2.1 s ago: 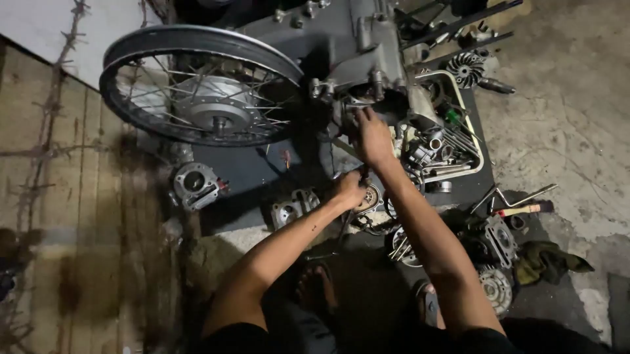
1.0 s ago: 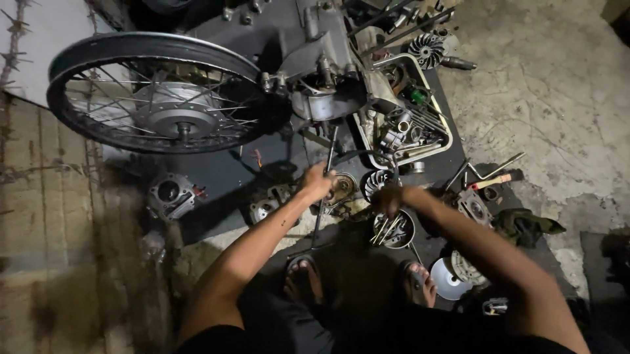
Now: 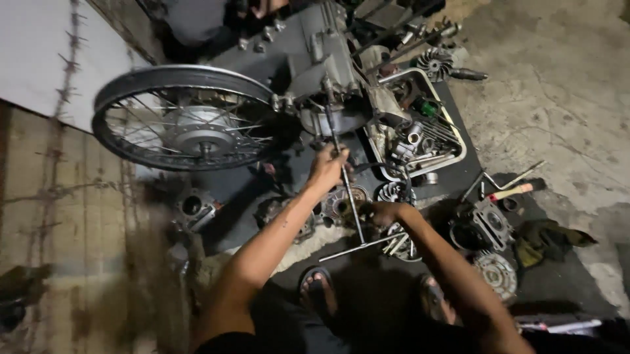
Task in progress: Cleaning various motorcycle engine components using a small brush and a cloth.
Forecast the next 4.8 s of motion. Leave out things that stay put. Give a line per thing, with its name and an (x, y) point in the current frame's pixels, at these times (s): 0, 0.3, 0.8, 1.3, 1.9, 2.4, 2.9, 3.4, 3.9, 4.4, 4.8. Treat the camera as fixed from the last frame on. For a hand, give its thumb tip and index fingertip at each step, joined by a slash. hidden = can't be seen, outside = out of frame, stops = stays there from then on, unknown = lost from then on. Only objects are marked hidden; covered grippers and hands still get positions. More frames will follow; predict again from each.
black T-handle socket wrench: (345, 177) (343, 166) (359, 164) (345, 169) (354, 171) (353, 165) (339, 173) (343, 171) (343, 170) (344, 169) (351, 175)
left hand: (345, 148)/(345, 148) (343, 130)/(344, 131) (356, 131)/(354, 133) (340, 138)/(328, 132) (353, 151)/(344, 139) (312, 116)/(309, 124) (277, 100)/(270, 112) (272, 95)/(278, 114) (277, 95)/(272, 106) (275, 96)/(274, 110) (296, 127)/(298, 147)
right hand: (363, 210)/(360, 213) (363, 217)/(353, 198) (372, 215)/(364, 194) (363, 230)/(359, 207) (358, 231)/(359, 200) (365, 231)/(363, 201) (352, 231)/(349, 200) (354, 229)/(352, 199) (355, 229)/(354, 199) (356, 228)/(355, 198) (365, 231)/(362, 202)

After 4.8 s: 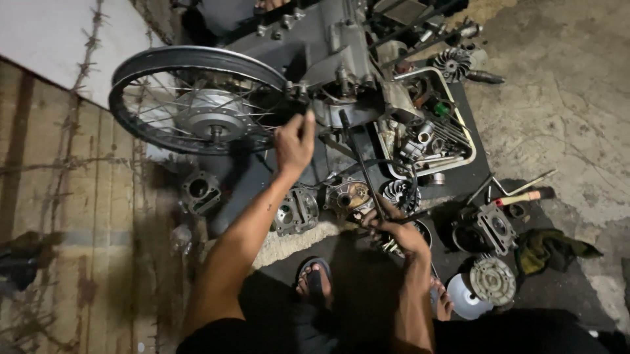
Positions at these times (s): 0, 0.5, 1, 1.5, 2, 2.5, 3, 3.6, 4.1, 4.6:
black T-handle socket wrench: (361, 167) (405, 182) (395, 182) (393, 177) (369, 164) (366, 172) (370, 166) (361, 172) (363, 175) (356, 172)
left hand: (309, 115)/(310, 136) (370, 241)/(361, 233) (409, 244)/(400, 236) (399, 214)/(391, 207) (325, 156)/(316, 144) (350, 185)/(339, 175) (383, 183)/(371, 160) (362, 153)/(354, 139) (365, 153)/(352, 136) (360, 153)/(346, 140)
right hand: (373, 223)/(371, 195) (436, 236)/(432, 212) (423, 232)/(413, 219) (417, 225)/(410, 221) (402, 217)/(390, 189) (398, 222)/(384, 191) (384, 218)/(380, 188) (366, 234)/(364, 196) (363, 236)/(367, 200) (369, 248)/(361, 198)

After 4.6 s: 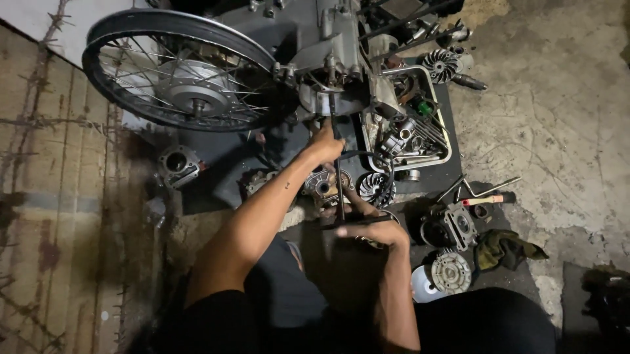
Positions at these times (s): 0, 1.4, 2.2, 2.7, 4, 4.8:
black T-handle socket wrench: (337, 159) hidden (432, 174) (461, 172) (481, 173) (488, 174)
left hand: (343, 140)/(331, 125) (364, 189)/(352, 174) (365, 196)/(360, 178) (369, 207)/(368, 188) (369, 198)/(365, 179) (402, 222)/(403, 198)
right hand: (340, 237)/(338, 187) (400, 190)/(408, 194) (418, 182)/(432, 187) (443, 176)/(456, 179) (446, 170)/(454, 165) (399, 143)/(403, 127)

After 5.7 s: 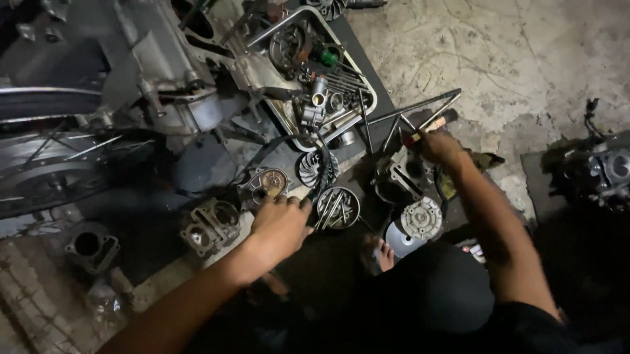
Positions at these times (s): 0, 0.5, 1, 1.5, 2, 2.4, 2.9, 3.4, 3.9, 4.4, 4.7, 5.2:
small brush with red-tipped wooden handle: (433, 126) (437, 126) (442, 128) (459, 128) (338, 189) (320, 190) (280, 160) (213, 135) (181, 127) (207, 145) (197, 177) (189, 177)
olive green cloth: (472, 165) (472, 165) (472, 165) (472, 165) (472, 165) (475, 170) (475, 139) (302, 139) (253, 157) (266, 173) (264, 184) (251, 188)
left hand: (306, 230)/(303, 203) (308, 225)/(305, 201) (309, 225)/(308, 202) (311, 223)/(312, 200) (323, 201)/(326, 185) (308, 196)/(314, 187) (297, 163)/(295, 161) (252, 136)/(249, 155) (231, 125)/(233, 145) (243, 128)/(250, 135) (216, 123)/(231, 134) (186, 117)/(210, 140)
right hand: (417, 151)/(414, 132) (413, 147)/(417, 142) (422, 142)/(424, 150) (455, 121)/(448, 122) (356, 192)/(353, 193) (473, 156)/(485, 150) (494, 134)/(488, 127) (311, 129)/(303, 111) (251, 141)/(254, 135) (255, 183)/(257, 160) (258, 193)/(256, 171) (245, 206)/(243, 179)

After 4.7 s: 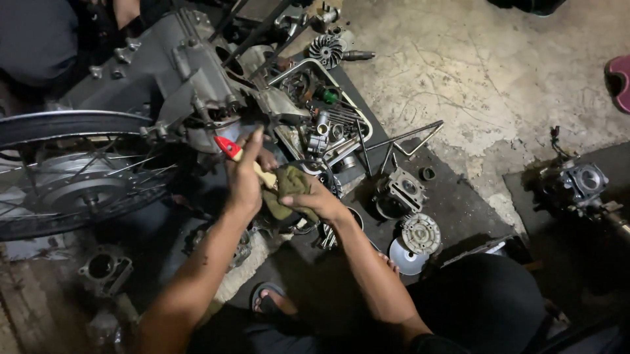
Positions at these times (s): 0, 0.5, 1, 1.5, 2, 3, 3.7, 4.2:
small brush with red-tipped wooden handle: (254, 168) (245, 170) (267, 171) (296, 139) (386, 99) (388, 109) (374, 94) (344, 94)
olive green cloth: (290, 191) (276, 197) (286, 201) (326, 180) (417, 158) (412, 161) (379, 158) (366, 174)
left hand: (255, 134)/(265, 145) (229, 131)/(246, 151) (269, 134)/(276, 138) (301, 102)/(314, 125) (432, 65)/(414, 90) (365, 54)/(391, 89) (406, 79)/(386, 121) (371, 80)/(358, 117)
right hand: (283, 201)/(279, 183) (268, 217)/(265, 193) (283, 209)/(275, 187) (307, 190)/(303, 171) (368, 159)/(377, 132) (366, 160)/(379, 132) (374, 157)/(370, 142) (371, 148)/(365, 160)

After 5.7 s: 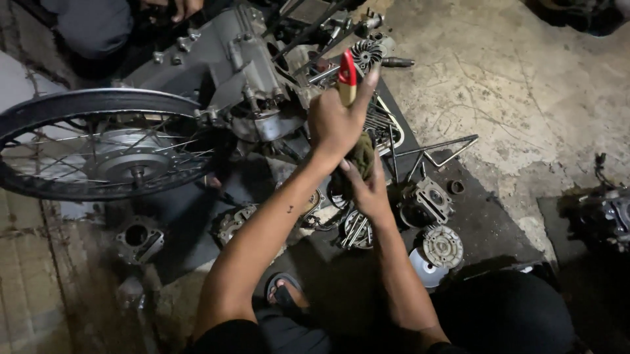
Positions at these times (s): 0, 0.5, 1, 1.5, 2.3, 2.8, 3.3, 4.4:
small brush with red-tipped wooden handle: (348, 101) (341, 93) (351, 99) (352, 91) (372, 121) (355, 138) (321, 160) (299, 201)
olive green cloth: (358, 159) (360, 157) (361, 161) (380, 164) (402, 176) (344, 193) (338, 201) (336, 184)
left hand: (376, 80)/(359, 112) (361, 72)/(359, 107) (367, 83)/(366, 107) (373, 97)/(374, 108) (396, 124)/(384, 119) (374, 145)/(360, 137) (335, 165)/(325, 134) (269, 236)/(260, 226)
right hand: (344, 165)/(350, 144) (366, 154)/(352, 140) (362, 158)/(358, 136) (372, 162)/(378, 152) (400, 173)/(405, 163) (348, 195)/(346, 174) (315, 177)/(311, 161) (296, 207)/(293, 201)

